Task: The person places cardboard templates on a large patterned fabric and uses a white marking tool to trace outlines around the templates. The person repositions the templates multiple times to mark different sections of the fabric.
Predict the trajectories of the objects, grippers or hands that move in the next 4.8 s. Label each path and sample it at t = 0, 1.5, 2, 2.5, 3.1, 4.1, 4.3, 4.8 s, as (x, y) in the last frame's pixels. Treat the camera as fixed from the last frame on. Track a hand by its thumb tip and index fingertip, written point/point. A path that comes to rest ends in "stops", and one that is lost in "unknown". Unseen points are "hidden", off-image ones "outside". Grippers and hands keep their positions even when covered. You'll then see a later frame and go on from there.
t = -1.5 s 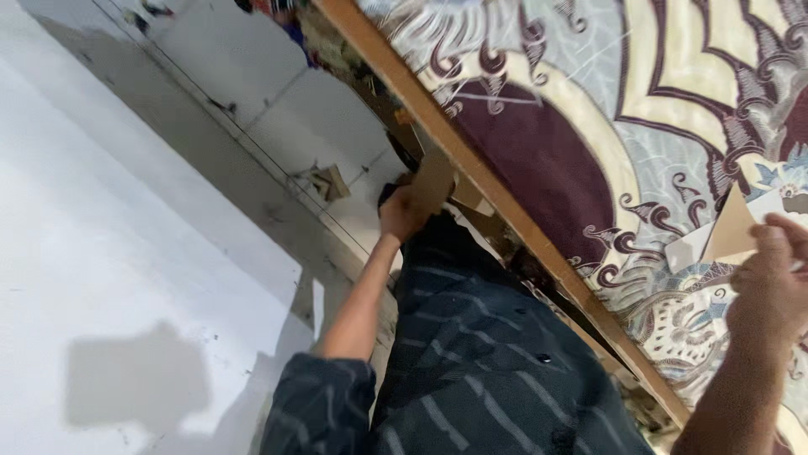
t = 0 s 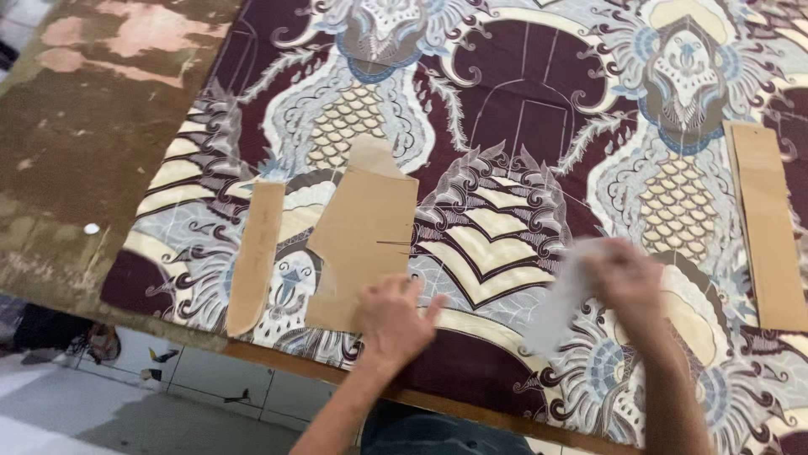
white rectangular paper template: (559, 301) (472, 159) (470, 161) (469, 158) (467, 158) (468, 165) (472, 166) (475, 165)
white tailor's chalk: hidden (552, 215) (554, 223) (526, 185) (511, 130) (499, 126) (471, 172) (450, 184)
large cardboard bodice template: (362, 246) (333, 242) stops
left hand: (446, 293)/(421, 271) (466, 179)/(473, 142) (465, 185)/(472, 145) (465, 179)/(471, 139) (461, 178)/(467, 139) (460, 182)/(467, 144) (460, 188)/(468, 147) (461, 193)/(471, 150)
right hand: (593, 252)/(593, 246) (548, 211)/(552, 208) (553, 220)/(558, 210) (526, 184)/(532, 172) (510, 131)/(512, 117) (501, 130)/(497, 122) (479, 175)/(470, 163) (464, 193)/(452, 180)

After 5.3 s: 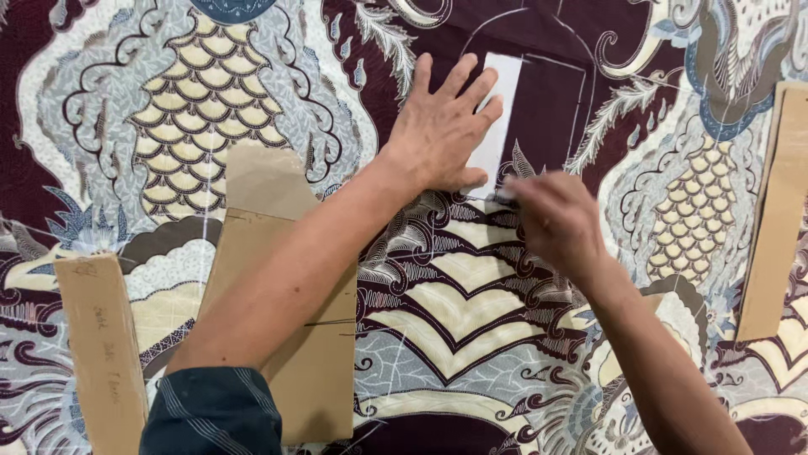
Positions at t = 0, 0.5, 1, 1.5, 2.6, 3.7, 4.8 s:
white rectangular paper template: (494, 126) (478, 99) (458, 130) (387, 219) outside outside outside
white tailor's chalk: (508, 190) (493, 56) (467, 135) (421, 258) (667, 354) hidden hidden
large cardboard bodice template: (288, 297) (288, 297) (288, 297) (288, 297) (288, 297) (326, 329) (380, 353)
small cardboard triangle: (653, 305) (653, 305) (653, 305) (653, 305) (624, 353) outside outside
left hand: (475, 180)/(491, 97) (497, 186)/(491, 165) (547, 220)/(519, 154) (493, 284)/(449, 227) outside (239, 436)/(188, 417) outside
right hand: (527, 186)/(509, 177) (500, 48)/(499, 30) (475, 128)/(469, 119) (436, 264)/(427, 237) (631, 373)/(692, 336) outside/(445, 430) (657, 385)/(688, 358)

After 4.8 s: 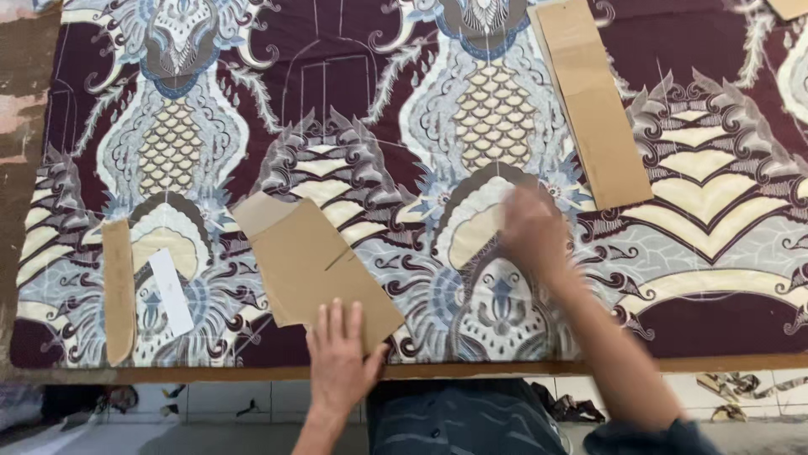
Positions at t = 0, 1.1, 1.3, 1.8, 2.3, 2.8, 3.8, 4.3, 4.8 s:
large cardboard bodice template: (316, 269) (476, 44) (406, 33) (429, 145) (460, 115) (497, 100) (430, 160) (445, 170) (457, 172)
left hand: (387, 345)/(357, 303) (403, 168)/(400, 159) (341, 161)/(342, 141) (315, 179)/(341, 177) (368, 219)/(379, 194) (391, 81)/(387, 91) (337, 164)/(326, 156) (334, 172)/(324, 164) (336, 179)/(323, 169)
right hand: (504, 225)/(520, 195) (602, 135)/(588, 99) (498, 158)/(485, 138) (467, 200)/(452, 185) (543, 122)/(548, 101) (484, 150)/(493, 131) (483, 146)/(489, 126) (482, 151)/(485, 124) (485, 157)/(487, 132)

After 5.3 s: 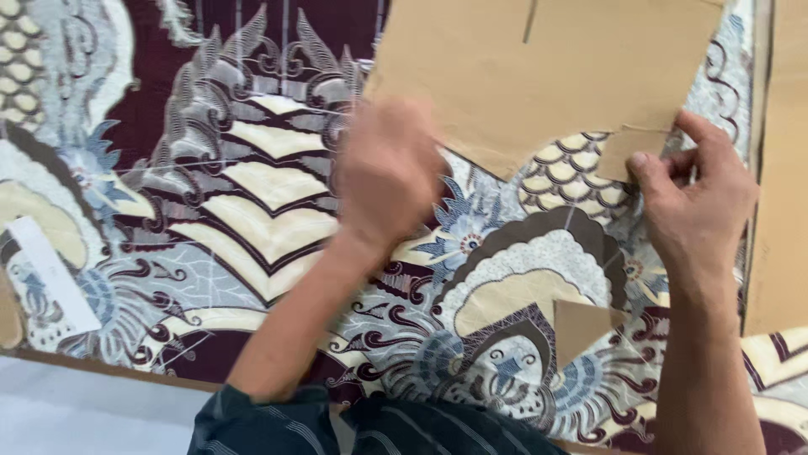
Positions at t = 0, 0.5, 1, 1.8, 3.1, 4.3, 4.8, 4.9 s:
large cardboard bodice template: (537, 70) (565, 59) (558, 86) (548, 82) (578, 98) (615, 97) (578, 103) (573, 105)
left hand: (440, 134)/(427, 110) (513, 234)/(488, 158) (503, 188)/(509, 156) (496, 180)/(504, 154) (526, 171)/(531, 132) (472, 132)/(492, 62) (509, 132)/(517, 30) (505, 131)/(513, 32)
right hand: (642, 157)/(673, 120) (652, 171)/(682, 128) (667, 185)/(703, 139) (638, 168)/(658, 133) (659, 170)/(677, 142) (695, 183)/(705, 154) (642, 187)/(666, 149) (639, 186)/(660, 150)

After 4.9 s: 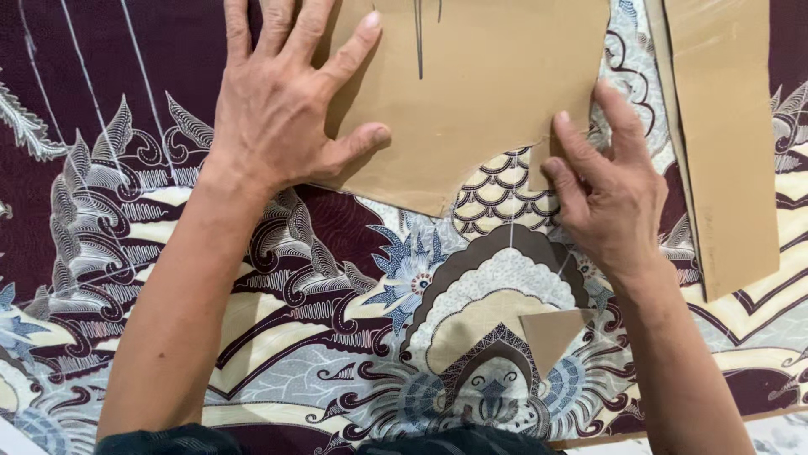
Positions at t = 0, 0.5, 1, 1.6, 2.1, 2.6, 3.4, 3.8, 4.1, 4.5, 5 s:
white tailor's chalk: hidden hidden hidden hidden hidden hidden (582, 143) (559, 146) (584, 138) (596, 140) (610, 143)
large cardboard bodice template: (454, 88) (486, 89) (478, 90) (478, 89) (473, 87) (467, 94) (438, 76) (435, 86) (421, 85) (440, 80) (430, 78)
left hand: (389, 132)/(366, 22) (394, 122)/(386, 40) (424, 191)/(434, 127) (440, 185)/(435, 136) (443, 178)/(424, 140) (428, 181)/(438, 127) (528, 124)/(527, 96) (555, 124)/(548, 77) (531, 115)/(529, 72) (419, 131)/(399, 47) (509, 117)/(521, 105)
right hand: (547, 159)/(557, 118) (569, 160)/(581, 125) (574, 161)/(583, 128) (574, 152)/(584, 116) (573, 144)/(583, 112) (577, 154)/(601, 101) (583, 143)/(593, 127) (564, 136)/(579, 134) (593, 142)/(593, 131) (548, 150)/(570, 101) (604, 144)/(621, 114)

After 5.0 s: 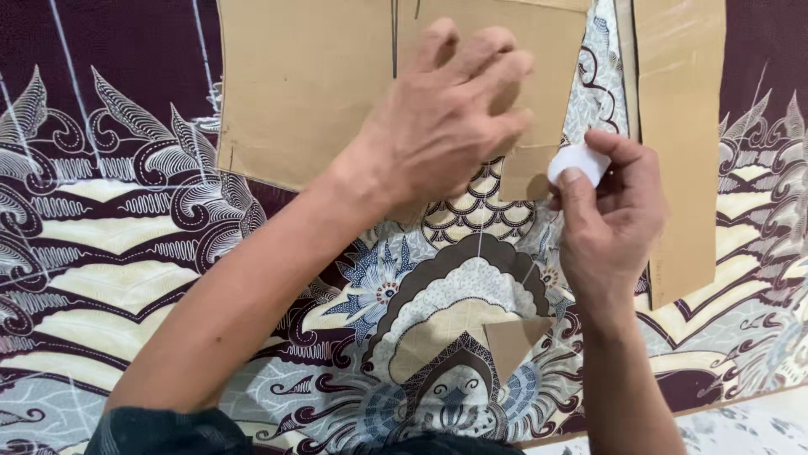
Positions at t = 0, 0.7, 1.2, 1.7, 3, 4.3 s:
white tailor's chalk: (577, 168) (544, 176) (526, 177) (523, 191) (544, 162) (570, 163)
large cardboard bodice template: (385, 82) (394, 99) (398, 102) (396, 102) (396, 98) (448, 78)
left hand: (474, 133)/(488, 120) (516, 153)/(515, 115) (519, 153)/(527, 111) (510, 147)/(521, 113) (499, 135)/(506, 125) (507, 127)/(502, 127)
right hand: (572, 170)/(590, 138) (544, 177)/(564, 147) (526, 174)/(539, 172) (536, 189)/(542, 176) (562, 172)/(563, 156) (575, 162)/(591, 143)

